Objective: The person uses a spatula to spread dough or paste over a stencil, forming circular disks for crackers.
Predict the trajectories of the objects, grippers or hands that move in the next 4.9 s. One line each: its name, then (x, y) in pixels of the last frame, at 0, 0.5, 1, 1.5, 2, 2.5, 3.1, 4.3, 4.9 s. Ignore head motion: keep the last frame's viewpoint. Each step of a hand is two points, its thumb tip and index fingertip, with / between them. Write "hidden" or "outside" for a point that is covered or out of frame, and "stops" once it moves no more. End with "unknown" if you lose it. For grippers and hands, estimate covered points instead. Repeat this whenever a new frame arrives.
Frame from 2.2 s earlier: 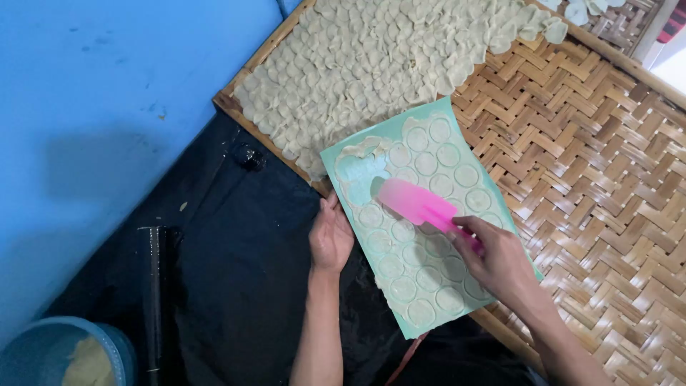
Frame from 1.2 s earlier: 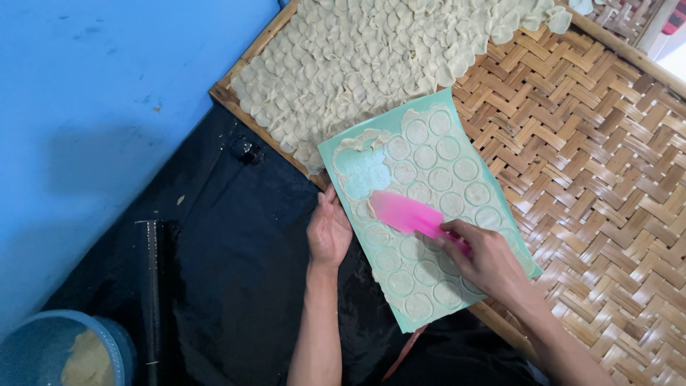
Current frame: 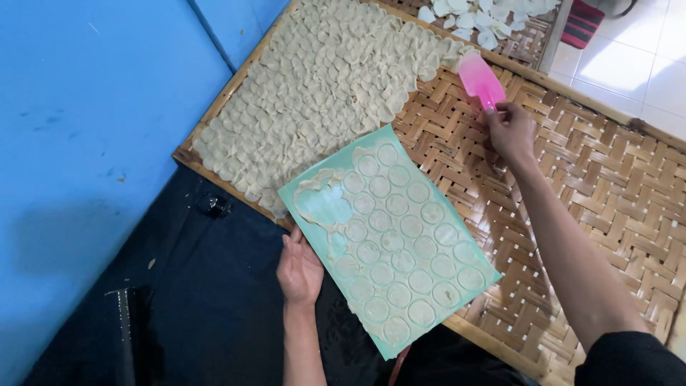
pink spatula: (485, 86) (493, 79) (402, 187) (405, 188) (394, 187) (389, 191) (480, 90) (413, 201) (411, 209)
round dough disk: (354, 183) (354, 183) (354, 183) (354, 183) (354, 183) (349, 184) (453, 70) hidden hidden
right hand: (490, 110)/(494, 106) (503, 106)/(510, 100) (426, 211)/(429, 199) (427, 215)/(430, 203) (419, 212)/(422, 200) (419, 214)/(414, 211) (487, 117)/(490, 115) (443, 229)/(443, 214) (437, 233)/(440, 219)

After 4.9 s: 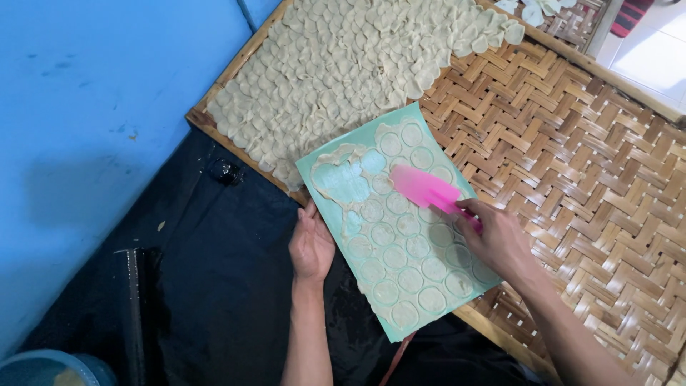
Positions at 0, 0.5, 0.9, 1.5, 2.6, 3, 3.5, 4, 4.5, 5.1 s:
pink spatula: (431, 192) (429, 177) (519, 92) (538, 63) (448, 179) (441, 179) (431, 182) (511, 85) (523, 63) (450, 159)
round dough disk: (383, 183) (388, 161) (491, 68) (512, 40) hidden hidden hidden hidden hidden hidden
round dough disk: (403, 166) (403, 166) (403, 166) (403, 166) (403, 166) (403, 166) (395, 166) (485, 63) (508, 36) hidden
right hand: (457, 218)/(461, 204) (457, 210)/(452, 202) (525, 123)/(529, 121) (540, 88)/(548, 86) (467, 210)/(473, 197) (463, 210)/(467, 199) (457, 214)/(450, 211) (517, 116)/(525, 113) (532, 93)/(541, 86) (470, 191)/(474, 178)

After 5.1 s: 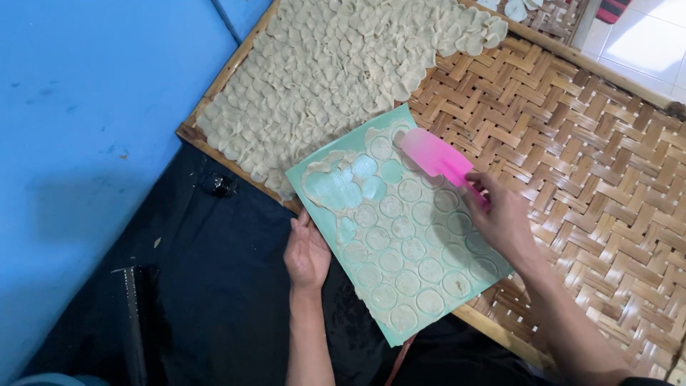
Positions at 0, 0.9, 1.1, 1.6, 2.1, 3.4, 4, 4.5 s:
pink spatula: (442, 160) (419, 159) (415, 160) (455, 120) (466, 69) (444, 156) (433, 151) (467, 106)
round dough disk: (381, 147) (381, 147) (380, 145) (423, 98) (437, 49) hidden hidden hidden
round dough disk: (400, 137) (400, 137) (400, 137) (400, 137) (400, 137) (400, 137) (401, 131) (438, 82)
right hand: (464, 191)/(467, 178) (439, 186)/(444, 177) (440, 188)/(443, 180) (469, 155)/(466, 156) (477, 95)/(477, 96) (463, 185)/(470, 173) (457, 181)/(454, 177) (479, 141)/(476, 138)

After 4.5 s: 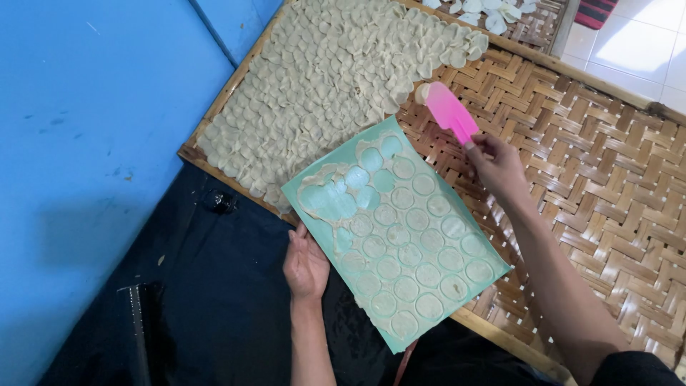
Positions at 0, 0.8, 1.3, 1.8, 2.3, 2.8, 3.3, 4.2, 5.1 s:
pink spatula: (453, 115) (463, 84) (450, 179) (444, 187) (444, 162) (466, 79) (474, 77) (465, 186) (456, 194)
round dough disk: (422, 93) (436, 63) hidden hidden hidden hidden hidden hidden hidden
round dough disk: (403, 167) (403, 167) (403, 167) (403, 167) (411, 143) (440, 58) (446, 62) hidden hidden
right hand: (466, 148)/(464, 144) (475, 114)/(485, 107) (472, 208)/(478, 195) (468, 214)/(471, 202) (468, 194)/(465, 194) (475, 106)/(480, 106) (484, 105)/(494, 97) (488, 216)/(494, 203) (477, 221)/(482, 212)

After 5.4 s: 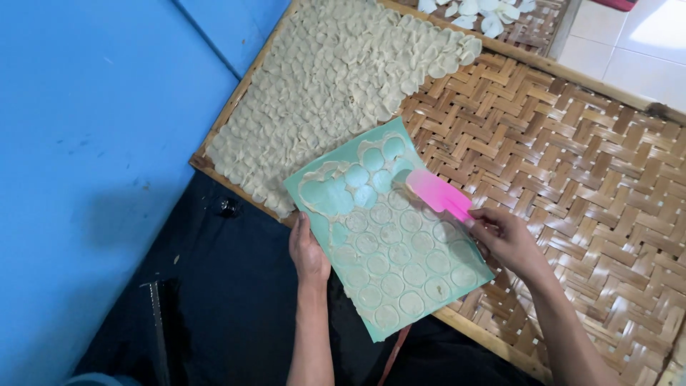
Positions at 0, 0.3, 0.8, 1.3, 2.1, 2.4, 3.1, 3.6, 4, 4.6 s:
pink spatula: (441, 195) (455, 181) (467, 169) (469, 202) (466, 194) (463, 198) (459, 196) (462, 181) (428, 134) (421, 155)
round dough disk: (409, 182) (423, 168) (423, 174) (423, 174) (423, 174) (423, 174) (420, 175) (417, 174) (420, 171) hidden
right hand: (471, 227)/(469, 220) (477, 209)/(478, 203) (483, 194)/(492, 188) (492, 226)/(497, 223) (488, 218)/(491, 215) (485, 222)/(488, 219) (480, 218)/(485, 217) (481, 209)/(485, 208) (431, 174)/(435, 172) (430, 186)/(436, 177)

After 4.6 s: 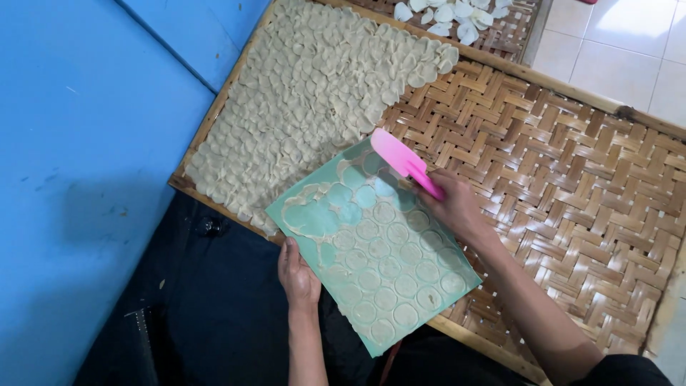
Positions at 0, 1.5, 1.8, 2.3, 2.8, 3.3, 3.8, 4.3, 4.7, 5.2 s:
pink spatula: (404, 161) (365, 163) (355, 151) (422, 210) (428, 214) (423, 215) (418, 220) (444, 148) (421, 120) (427, 145)
round dough disk: (384, 212) (384, 212) (384, 212) (384, 212) (384, 212) (384, 212) (378, 215) (407, 133) (390, 110) hidden
right hand: (415, 192)/(421, 182) (399, 175)/(400, 159) (381, 180)/(392, 159) (449, 236)/(452, 221) (455, 241)/(456, 226) (452, 240)/(452, 226) (446, 244)/(446, 227) (461, 178)/(467, 168) (436, 143)/(442, 134) (450, 173)/(455, 161)

